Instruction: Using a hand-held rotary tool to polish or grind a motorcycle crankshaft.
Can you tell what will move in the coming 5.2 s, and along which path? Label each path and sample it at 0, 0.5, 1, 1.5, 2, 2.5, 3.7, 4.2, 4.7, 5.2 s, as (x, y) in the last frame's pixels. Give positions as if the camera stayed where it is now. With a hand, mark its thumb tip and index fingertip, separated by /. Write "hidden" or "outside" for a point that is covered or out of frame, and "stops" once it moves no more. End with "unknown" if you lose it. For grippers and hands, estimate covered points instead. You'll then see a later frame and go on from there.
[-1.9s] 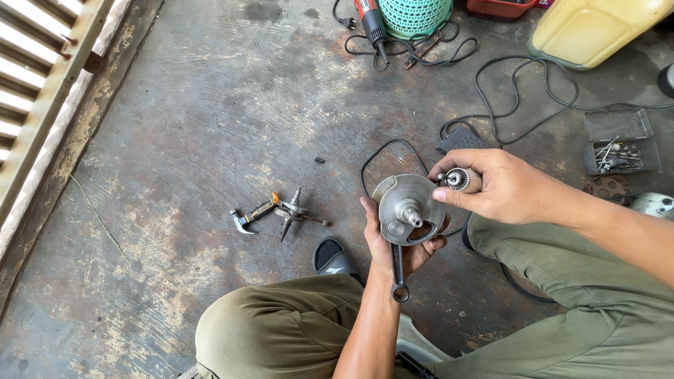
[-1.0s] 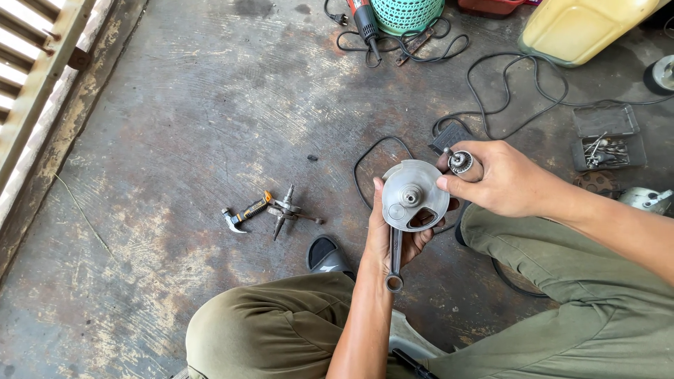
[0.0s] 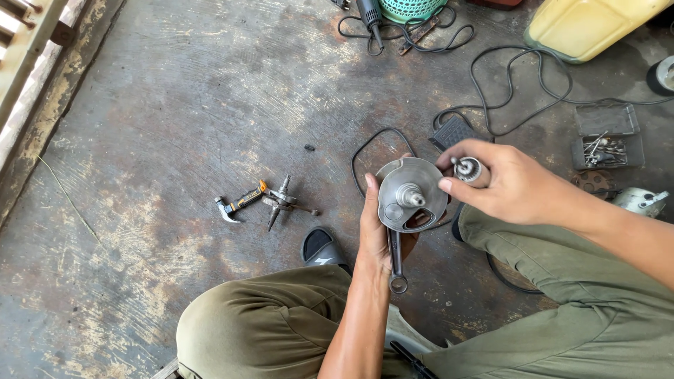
steel crankshaft with connecting rod: (410, 195) (392, 191) (388, 190) (387, 188) (388, 192) stops
silver rotary tool handpiece: (472, 172) (486, 205) (459, 204) (461, 202) (449, 205) (450, 202) (447, 207) (445, 220) (447, 212) (447, 208)
left hand: (367, 178)/(412, 162) (360, 176)/(386, 152) (359, 179)/(375, 154) (371, 202)/(373, 153) (375, 195)/(357, 157) (372, 201)/(362, 160) (375, 204)/(366, 164) (368, 206)/(358, 166) stops
right hand: (452, 188)/(444, 168) (488, 224)/(477, 195) (462, 215)/(451, 185) (471, 212)/(459, 178) (458, 217)/(449, 185) (459, 213)/(454, 188) (453, 216)/(454, 195) (453, 227)/(458, 219) (455, 218)/(458, 210) (456, 221)/(455, 202)

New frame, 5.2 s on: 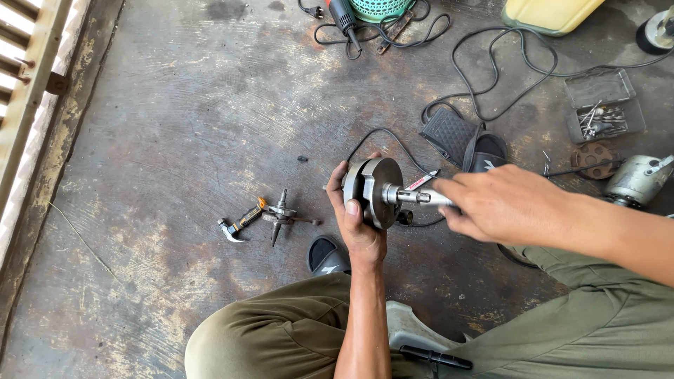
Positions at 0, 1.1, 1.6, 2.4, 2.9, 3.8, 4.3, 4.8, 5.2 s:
silver rotary tool handpiece: (439, 197) (438, 206) (435, 213) (434, 208) (435, 211) (438, 198) stops
left hand: (356, 204)/(347, 164) (354, 205)/(347, 164) (356, 207)/(347, 164) (348, 205)/(344, 169) (335, 205)/(343, 169) (341, 184)/(353, 166) (343, 185)/(356, 166) (339, 196)/(350, 167) (342, 200)/(348, 169)
right hand: (450, 209)/(447, 189) (446, 213)/(450, 196) (445, 220)/(450, 202) (445, 217)/(454, 201) (445, 219)/(451, 210) (446, 206)/(452, 192) (444, 203)/(449, 192) (449, 214)/(453, 202) (449, 213)/(455, 198)

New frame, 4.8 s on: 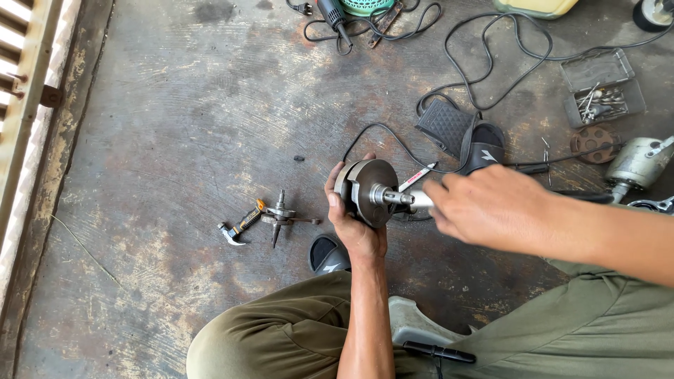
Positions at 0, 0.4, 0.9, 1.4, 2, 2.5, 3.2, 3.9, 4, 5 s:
right hand: (439, 207)/(444, 194) (438, 206)/(445, 191) (445, 212)/(446, 190) (445, 213)/(438, 183) (446, 215)/(438, 188) (447, 215)/(438, 188) (445, 216)/(436, 186) (442, 216)/(440, 187) (443, 216)/(442, 190) (442, 200)/(439, 175)

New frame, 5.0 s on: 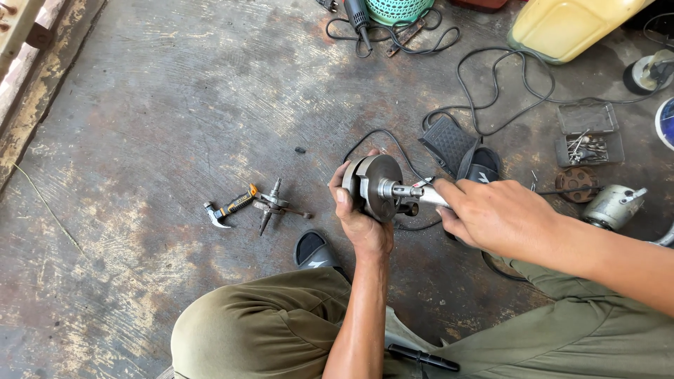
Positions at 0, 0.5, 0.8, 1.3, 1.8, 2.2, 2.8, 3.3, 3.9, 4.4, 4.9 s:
steel crankshaft with connecting rod: (374, 187) (378, 188) (378, 188) (382, 190) (384, 193) (379, 188) (380, 191) (377, 197) (397, 189) (413, 187) (418, 199)
silver rotary tool handpiece: (437, 197) (436, 204) (435, 202) (438, 197) (439, 207) (449, 205) (463, 164) (440, 193) (449, 164) (461, 167) (466, 176)
left hand: (341, 193)/(349, 164) (349, 189)/(355, 164) (343, 190)/(351, 164) (349, 190)/(354, 164) (353, 189)/(358, 165) (344, 187)/(352, 163) (348, 179)/(386, 153) (347, 178)/(395, 163) (353, 186)/(386, 197) (413, 201)/(397, 174) (377, 200)/(415, 186)
right hand: (446, 210)/(447, 186) (447, 215)/(449, 194) (443, 206)/(448, 199) (445, 205)/(454, 201) (444, 223)/(453, 209) (461, 217)/(468, 213) (461, 180)/(466, 166) (422, 206)/(434, 189) (429, 179)/(443, 177) (447, 189)/(457, 173) (451, 194)/(458, 180)

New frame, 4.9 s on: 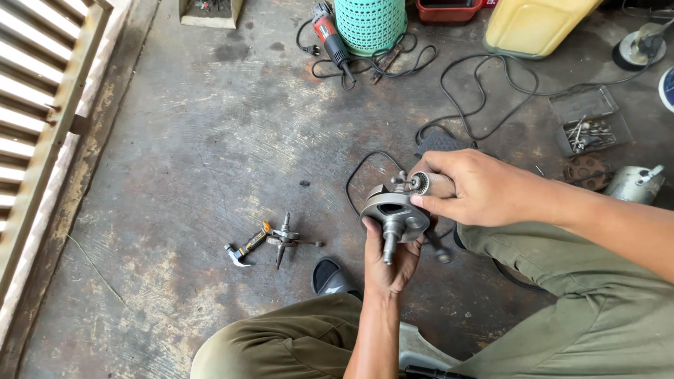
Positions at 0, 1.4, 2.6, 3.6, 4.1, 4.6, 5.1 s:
steel crankshaft with connecting rod: (396, 213) (396, 214) (358, 204) (366, 205) stops
silver rotary tool handpiece: (434, 185) (414, 229) (418, 212) (397, 196) (399, 199) (399, 208) (397, 200)
left hand: (361, 218)/(397, 200) (366, 200)/(405, 199) (320, 208)/(353, 189) (326, 209)/(366, 200) (329, 207)/(365, 199) (331, 208)/(363, 201) (327, 203)/(361, 205)
right hand: (421, 205)/(428, 190) (411, 238)/(419, 213) (427, 228)/(414, 200) (410, 204)/(399, 176) (411, 204)/(408, 186) (409, 216)/(405, 195) (404, 203)/(412, 193)

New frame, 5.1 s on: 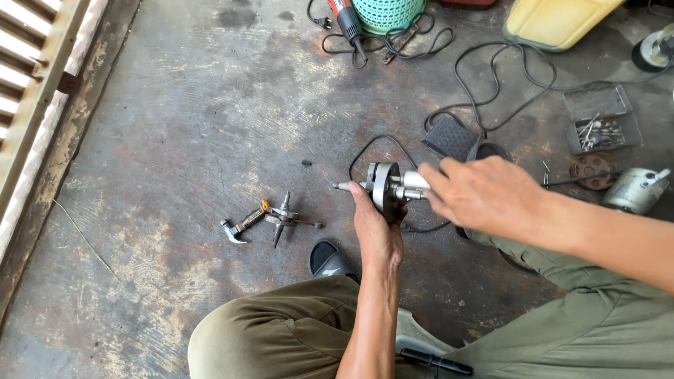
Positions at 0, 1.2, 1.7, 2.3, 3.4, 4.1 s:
silver rotary tool handpiece: (422, 181) (424, 194) (425, 190) (427, 191) (426, 197) (426, 200)
right hand: (431, 184)/(437, 175) (431, 205)/(433, 186) (435, 195)/(436, 181) (434, 201)/(434, 180) (434, 208)/(434, 186) (434, 207)/(428, 184)

